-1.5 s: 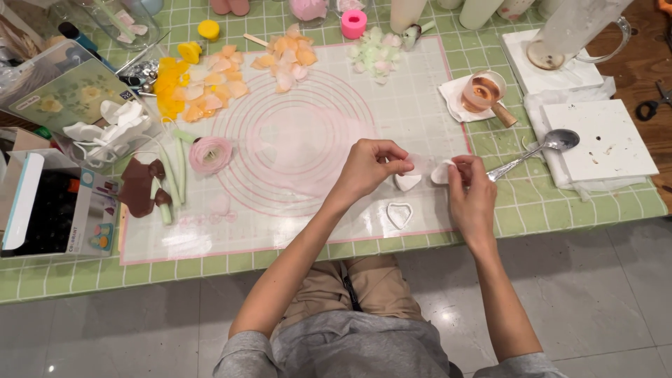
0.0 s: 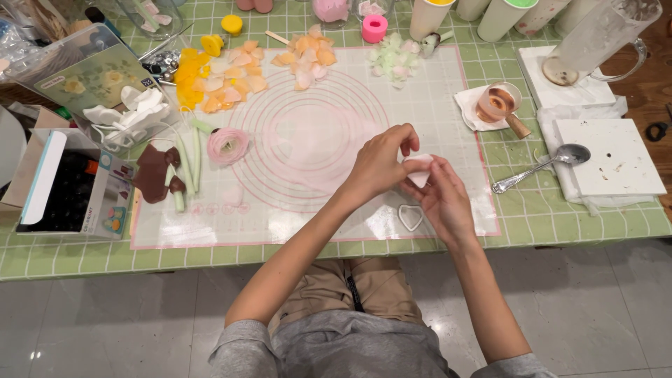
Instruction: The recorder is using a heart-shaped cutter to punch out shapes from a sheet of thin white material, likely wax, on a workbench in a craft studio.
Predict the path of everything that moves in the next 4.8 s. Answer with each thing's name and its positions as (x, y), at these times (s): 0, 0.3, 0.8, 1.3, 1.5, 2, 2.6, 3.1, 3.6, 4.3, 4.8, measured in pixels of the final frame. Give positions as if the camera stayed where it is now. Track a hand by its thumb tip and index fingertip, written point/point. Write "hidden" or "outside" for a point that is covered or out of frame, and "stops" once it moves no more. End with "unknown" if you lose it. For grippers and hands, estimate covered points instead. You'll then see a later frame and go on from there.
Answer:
white petal mold half: (419, 172) (478, 159) (452, 167) (447, 167) (444, 166) (401, 147) (368, 138) (368, 138) (406, 149) (467, 165) (461, 177)
white petal mold half: hidden (420, 182) (449, 160) (446, 161) (444, 160) (400, 142) (367, 133) (368, 134) (399, 144) (424, 177) (427, 184)
thin pale pink wax petal: (418, 164) (478, 156) hidden hidden hidden hidden hidden hidden hidden (467, 163) (460, 176)
left hand: (420, 166)/(409, 148) (416, 182)/(418, 162) (447, 181)/(449, 137) (443, 183)/(448, 141) (440, 181)/(447, 139) (400, 142)/(405, 137) (360, 131)/(365, 129) (361, 131)/(366, 129) (407, 151)/(401, 130) (434, 183)/(425, 167) (454, 173)/(458, 158)
right hand: (438, 165)/(424, 159) (498, 158)/(481, 143) (479, 161)/(457, 153) (474, 156)/(445, 147) (455, 158)/(443, 145) (406, 143)/(396, 133) (369, 133)/(365, 128) (373, 133)/(368, 127) (419, 147)/(407, 131) (495, 162)/(464, 148) (483, 173)/(452, 163)

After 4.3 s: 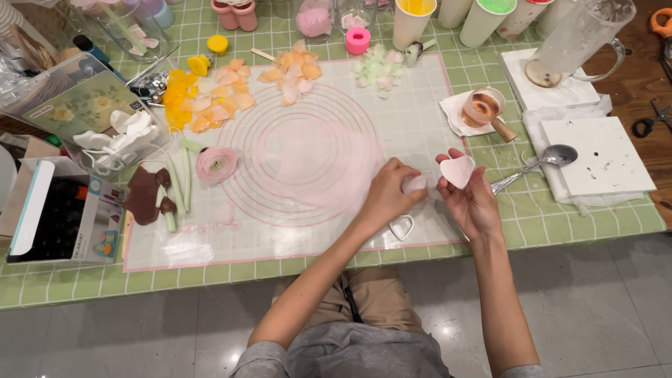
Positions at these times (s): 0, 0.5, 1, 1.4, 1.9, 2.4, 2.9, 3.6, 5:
white heart-shaped cutter: (401, 226) (401, 226) (401, 226) (401, 226) (401, 226) (401, 226) (401, 226) (401, 226) (307, 148)
white petal mold half: (457, 171) (452, 183) (443, 180) (435, 181) (427, 181) (424, 177) (419, 170) (399, 181) (421, 162)
white petal mold half: (415, 185) (417, 192) (419, 199) stops
thin pale pink wax petal: (457, 169) (451, 182) (441, 178) (432, 179) (421, 179) (415, 176) (409, 171) (213, 226) hidden
left hand: (426, 191)/(416, 175) (441, 180)/(445, 165) (424, 173)/(425, 171) (415, 173)/(420, 170) (408, 173)/(405, 171) (413, 177)/(411, 169) (398, 177)/(397, 174) (209, 227)/(197, 212) (315, 162)/(300, 129)
right hand: (484, 167)/(453, 154) (472, 178)/(442, 169) (464, 178)/(449, 164) (453, 175)/(436, 161) (448, 175)/(429, 161) (434, 178)/(425, 161) (424, 174)/(418, 152) (398, 174)/(395, 167) (407, 155)/(405, 148)

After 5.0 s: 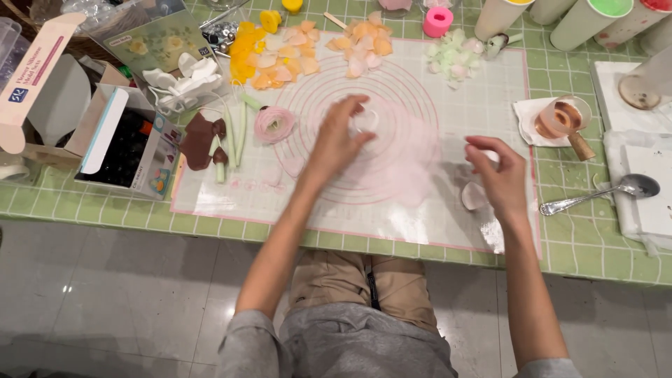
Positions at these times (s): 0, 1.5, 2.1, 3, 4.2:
white heart-shaped cutter: (366, 121) (354, 115) (353, 114) (356, 107) (358, 110)
white petal mold half: (486, 159) hidden hidden (397, 109) (409, 124)
left hand: (372, 137)/(365, 99) (357, 126)/(349, 108) (355, 124)/(348, 106) (350, 120)/(352, 103) (355, 124)/(359, 100)
right hand: (474, 148)/(471, 141) (357, 127)/(365, 106) (357, 127)/(366, 109) (380, 113)/(379, 100) (395, 125)/(392, 114)

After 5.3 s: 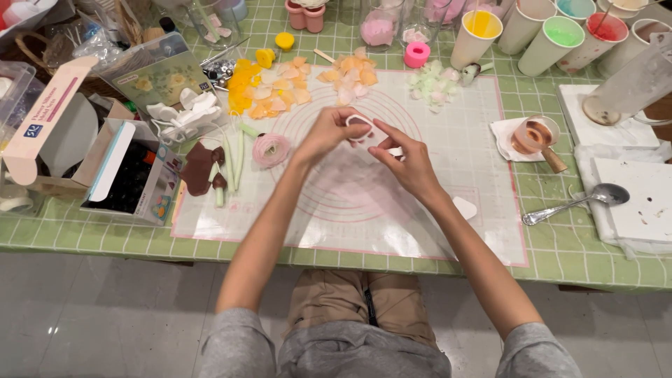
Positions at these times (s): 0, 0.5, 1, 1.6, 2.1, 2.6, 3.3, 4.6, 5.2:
white heart-shaped cutter: (359, 128) (410, 170) (423, 177) (445, 180) (445, 181) (454, 221) (452, 215) stops
white petal mold half: (395, 152) (454, 185) (467, 188) (481, 194) (488, 193) (501, 201) (462, 190) (459, 201) (522, 193)
thin pale pink wax petal: (359, 128) (410, 170) (425, 177) (449, 183) (459, 176) (490, 173) (464, 181) (461, 192) (523, 191)
left hand: (368, 128)/(370, 126) (421, 168)/(427, 167) (428, 177)/(438, 166) (445, 184)/(468, 162) (429, 177)/(457, 147) (449, 206)/(471, 193) (461, 192)/(458, 187) (468, 188)/(457, 178) (480, 227)/(475, 190)
right hand: (371, 155)/(372, 124) (426, 178)/(424, 158) (441, 182)/(442, 162) (457, 185)/(451, 178) (474, 177)/(466, 181) (508, 177)/(498, 178) (482, 178)/(456, 172) (475, 183)/(457, 180) (549, 187)/(523, 174)

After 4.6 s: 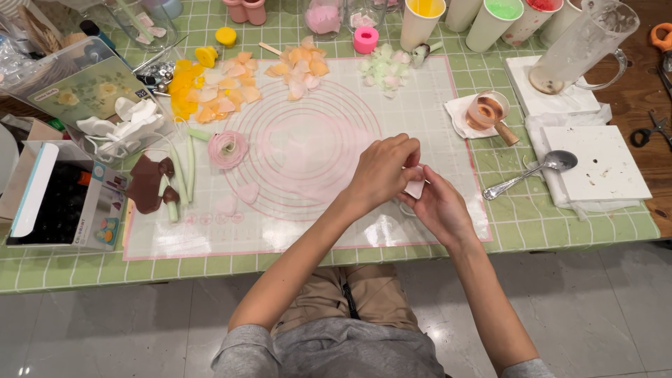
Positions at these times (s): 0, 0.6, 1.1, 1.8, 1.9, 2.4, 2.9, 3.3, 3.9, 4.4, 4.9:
white petal mold half: (415, 187) (476, 170) (468, 168) (451, 170) (450, 173) (421, 167) (383, 147) (357, 131) (342, 125) (342, 128) (343, 133)
white petal mold half: hidden (429, 189) (450, 169) (447, 167) (447, 169) (422, 158) (384, 141) (357, 125) (342, 120) (342, 124) (343, 129)
thin pale pink wax petal: (415, 178) (476, 168) (470, 166) hidden hidden hidden hidden hidden hidden hidden hidden
left hand: (421, 174)/(409, 164) (438, 210)/(429, 174) (463, 180)/(449, 153) (458, 181)/(443, 151) (448, 182)/(442, 153) (419, 178)/(414, 158) (382, 148)/(378, 141) (356, 132)/(353, 126) (340, 124)/(337, 120) (339, 128)/(337, 125) (340, 129)/(339, 130)
right hand: (428, 168)/(410, 167) (499, 162)/(474, 152) (495, 170)/(472, 151) (481, 169)/(453, 147) (467, 168)/(451, 148) (431, 173)/(427, 139) (385, 146)/(384, 138) (361, 129)/(359, 120) (344, 127)/(344, 113) (345, 128)/(343, 121) (346, 129)/(346, 126)

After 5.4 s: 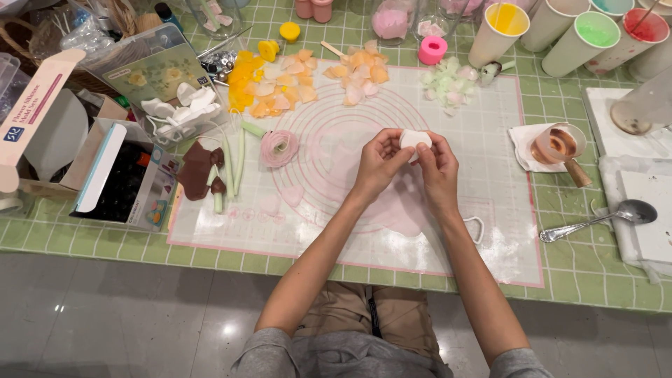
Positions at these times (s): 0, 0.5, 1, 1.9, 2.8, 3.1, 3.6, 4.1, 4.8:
white petal mold half: (415, 144) (414, 147) (414, 148) (423, 145) (421, 158) (418, 158) (418, 158) (425, 158) (460, 145)
white petal mold half: (415, 139) (414, 142) (414, 144) (412, 143) (391, 148) (390, 149) hidden hidden (374, 144)
thin pale pink wax petal: hidden hidden hidden hidden (418, 156) (415, 156) (413, 156) (312, 116) (301, 124)
left hand: (411, 148)/(410, 136) (410, 151)/(409, 139) (411, 152)/(411, 141) (418, 153)/(414, 134) (414, 154)/(423, 135) (412, 156)/(417, 146) (404, 163)/(400, 159) (309, 108)/(307, 102) (377, 155)/(380, 145)
right hand: (421, 145)/(420, 134) (417, 150)/(419, 136) (418, 152)/(418, 141) (427, 149)/(419, 134) (435, 149)/(414, 146) (431, 148)/(410, 149) (432, 150)/(407, 142) (446, 142)/(415, 133) (474, 135)/(460, 121)

